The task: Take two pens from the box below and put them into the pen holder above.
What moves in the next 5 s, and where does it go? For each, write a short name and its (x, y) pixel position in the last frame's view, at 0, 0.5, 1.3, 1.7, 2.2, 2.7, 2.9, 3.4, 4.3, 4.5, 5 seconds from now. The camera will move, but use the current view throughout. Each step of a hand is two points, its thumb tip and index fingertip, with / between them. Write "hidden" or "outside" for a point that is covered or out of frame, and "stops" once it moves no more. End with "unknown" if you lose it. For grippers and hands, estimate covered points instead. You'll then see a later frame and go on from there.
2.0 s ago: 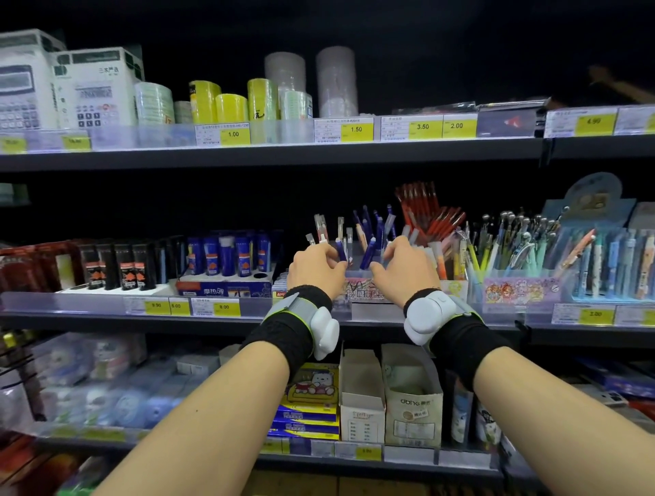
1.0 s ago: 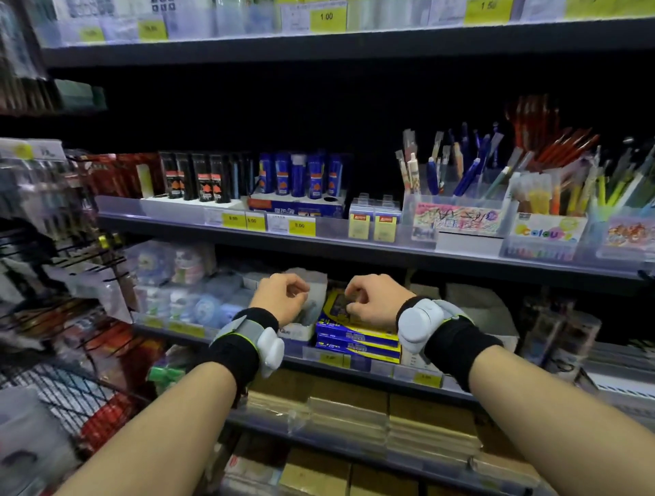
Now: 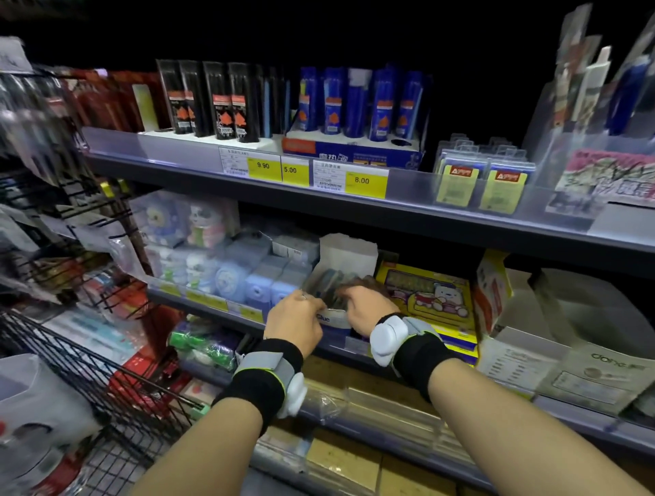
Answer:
cream pen with white tip: hidden hidden hidden hidden (356, 280) (385, 293) (433, 282) (618, 234) outside (643, 69) (613, 77)
olive and gray pen: hidden hidden hidden hidden (361, 283) (399, 297) (455, 290) outside outside outside outside
left hand: (310, 317)/(324, 306) (308, 316)/(324, 304) (309, 315)/(324, 305) (309, 314)/(324, 303) (323, 316)/(331, 288) (384, 294)/(391, 288) (432, 287)/(442, 284) outside/(635, 205) outside (638, 81)/outside (602, 98)/(613, 67)
right hand: (352, 302)/(333, 297) (341, 306)/(326, 300) (348, 313)/(333, 305) (343, 306)/(334, 302) (355, 276)/(354, 265) (390, 270)/(386, 268) (444, 257)/(445, 257) outside outside outside outside

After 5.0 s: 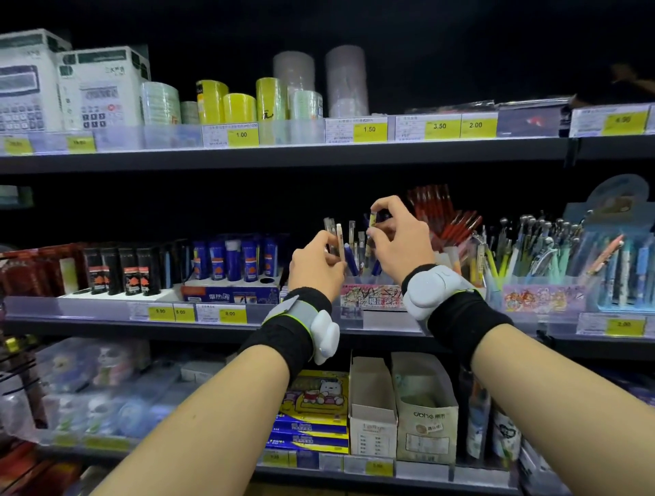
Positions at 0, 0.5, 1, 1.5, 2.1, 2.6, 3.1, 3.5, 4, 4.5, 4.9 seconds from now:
olive and gray pen: (369, 241) (361, 254) (357, 255) hidden hidden hidden hidden hidden hidden hidden hidden
left hand: (340, 259)/(337, 247) (344, 261)/(338, 266) (329, 292)/(330, 290) (240, 378)/(243, 367) (202, 426)/(209, 413) (194, 432)/(214, 418) (195, 437)/(212, 422) (193, 440)/(211, 422) (195, 443)/(211, 423) (204, 451)/(215, 417) (218, 432)/(225, 413)
right hand: (375, 230)/(371, 213) (366, 253)/(363, 242) (358, 295)/(349, 293) (297, 386)/(289, 392) (253, 408)/(242, 411) (235, 416)/(222, 410) (229, 413)/(232, 412) (231, 416)/(232, 418) (240, 393)/(236, 395) (260, 386)/(253, 383) (264, 379)/(261, 377)

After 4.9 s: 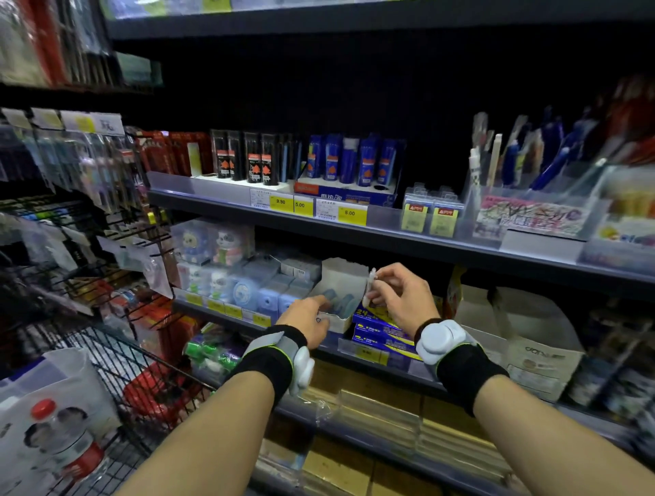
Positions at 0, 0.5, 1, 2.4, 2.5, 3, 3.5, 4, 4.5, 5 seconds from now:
pale translucent pen: (368, 288) (441, 266) (561, 188) (545, 151) (546, 152) (544, 150) (556, 152) (551, 155) (548, 158) hidden
left hand: (326, 319)/(330, 305) (430, 275)/(432, 270) (536, 208)/(540, 205) (504, 173)/(526, 155) (511, 177)/(528, 152) (515, 178)/(538, 120) (533, 184)/(556, 120) (518, 193)/(534, 156) (509, 189)/(529, 158) (563, 182)/(556, 164)
right hand: (377, 282)/(374, 279) (453, 242)/(451, 242) (559, 183)/(561, 181) (554, 163)/(542, 174) (554, 168)/(542, 181) (551, 165)/(540, 173) (562, 141)/(551, 157) (551, 147)/(548, 163) (574, 143)/(566, 133) (623, 165)/(614, 142)

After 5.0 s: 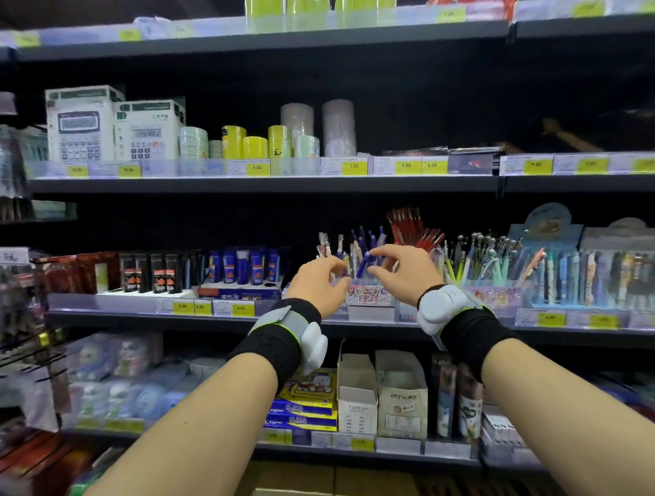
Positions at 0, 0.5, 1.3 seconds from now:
left hand: (347, 276)/(346, 266) (337, 248)/(336, 237) (324, 31)/(337, 60)
right hand: (369, 265)/(368, 253) (372, 252)/(377, 217) (381, 4)/(364, 41)

